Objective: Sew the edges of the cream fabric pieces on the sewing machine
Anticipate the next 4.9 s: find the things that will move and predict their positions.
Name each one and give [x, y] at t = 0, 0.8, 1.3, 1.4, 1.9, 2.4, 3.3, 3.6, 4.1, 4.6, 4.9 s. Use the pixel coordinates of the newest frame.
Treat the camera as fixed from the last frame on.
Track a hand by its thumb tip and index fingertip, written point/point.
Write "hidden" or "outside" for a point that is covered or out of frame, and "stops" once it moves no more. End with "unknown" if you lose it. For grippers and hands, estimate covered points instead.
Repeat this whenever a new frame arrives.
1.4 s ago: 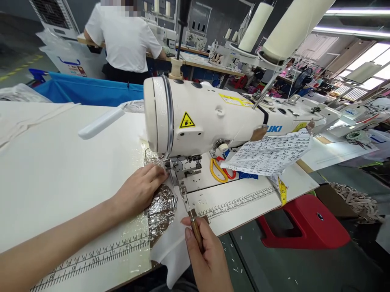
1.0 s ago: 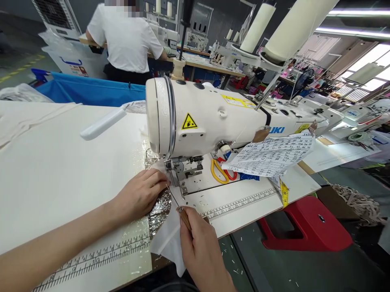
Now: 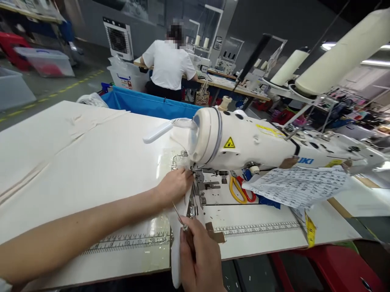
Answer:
wooden-handled awl: [185, 229] [199, 202] [197, 201] [197, 200] [198, 200] [197, 199] [204, 261] [203, 259] [203, 244] [201, 237] [200, 229]
cream fabric piece: [177, 227] [183, 204] [183, 204] [183, 205] [183, 204] [183, 204] [188, 238] [188, 239] [191, 232] [194, 224] [193, 218]
left hand: [189, 182]/[189, 185] [190, 176]/[188, 181] [191, 177]/[187, 182] [192, 177]/[188, 181] [192, 178]/[188, 181] [191, 177]/[187, 181] [188, 197]/[194, 189] [185, 198]/[194, 189] [187, 201]/[195, 189] [186, 207]/[198, 196] [186, 205]/[197, 194]
right hand: [187, 233]/[180, 218] [201, 207]/[196, 196] [199, 206]/[195, 195] [200, 206]/[195, 194] [201, 206]/[196, 195] [200, 207]/[195, 196] [210, 274]/[198, 249] [210, 272]/[196, 247] [209, 257]/[197, 236] [206, 250]/[196, 230] [208, 242]/[196, 224]

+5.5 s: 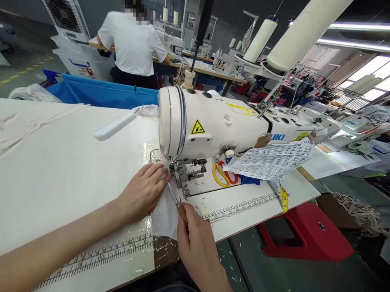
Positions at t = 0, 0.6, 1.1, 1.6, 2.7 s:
wooden-handled awl: [180, 208] [186, 218] [203, 218] [201, 217] [172, 200]
cream fabric piece: [165, 207] [169, 196] [163, 176] [160, 168] [158, 159]
left hand: [161, 184]/[170, 175] [171, 198]/[176, 186] [171, 201]/[177, 187] [172, 203]/[178, 188] [169, 189]/[174, 179]
right hand: [186, 217]/[176, 207] [189, 225]/[179, 215] [199, 221]/[194, 228] [199, 220]/[191, 213] [174, 206]/[167, 199]

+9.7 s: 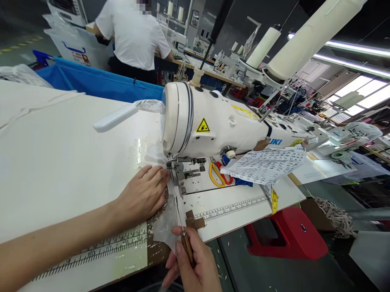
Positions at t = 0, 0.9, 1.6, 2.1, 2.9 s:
wooden-handled awl: [185, 238] [180, 227] [180, 225] [184, 197] [180, 186]
cream fabric piece: [167, 217] [167, 203] [164, 210] [166, 187] [164, 184]
left hand: [165, 187]/[171, 176] [165, 190]/[172, 179] [162, 171]/[164, 177] [166, 170]/[165, 172] [166, 170]/[164, 170]
right hand: [178, 236]/[167, 231] [171, 224]/[162, 222] [172, 228]/[153, 220] [184, 201]/[182, 189] [176, 198]/[174, 188]

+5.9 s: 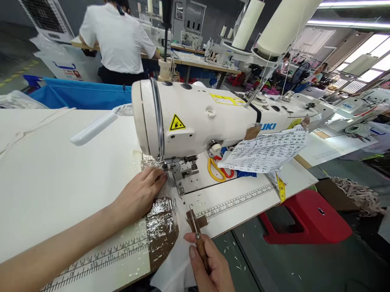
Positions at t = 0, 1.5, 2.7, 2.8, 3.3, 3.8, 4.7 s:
wooden-handled awl: hidden [171, 205] [174, 193] [174, 192] [172, 190] [173, 191] [173, 188]
cream fabric piece: [178, 247] [159, 222] [159, 201] stops
left hand: [154, 184]/[168, 178] [157, 183]/[166, 177] [160, 171]/[161, 177] [160, 171]/[162, 176] [162, 171]/[163, 175] [162, 170]/[163, 175] [156, 173]/[158, 175]

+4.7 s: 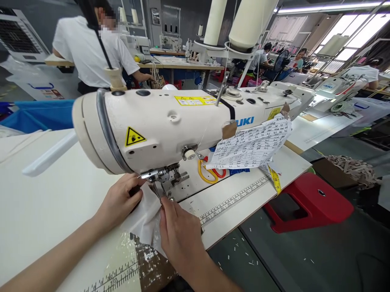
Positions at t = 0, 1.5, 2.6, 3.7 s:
wooden-handled awl: [161, 200] [161, 199] [176, 267] [174, 248]
cream fabric piece: [146, 217] [147, 217] [158, 252] [161, 248]
left hand: [141, 187]/[145, 188] [143, 188]/[147, 183] [148, 206]/[158, 195] [150, 217]/[159, 196]
right hand: [166, 212]/[160, 200] [164, 212]/[161, 199] [187, 267]/[170, 257] [181, 254]/[167, 238]

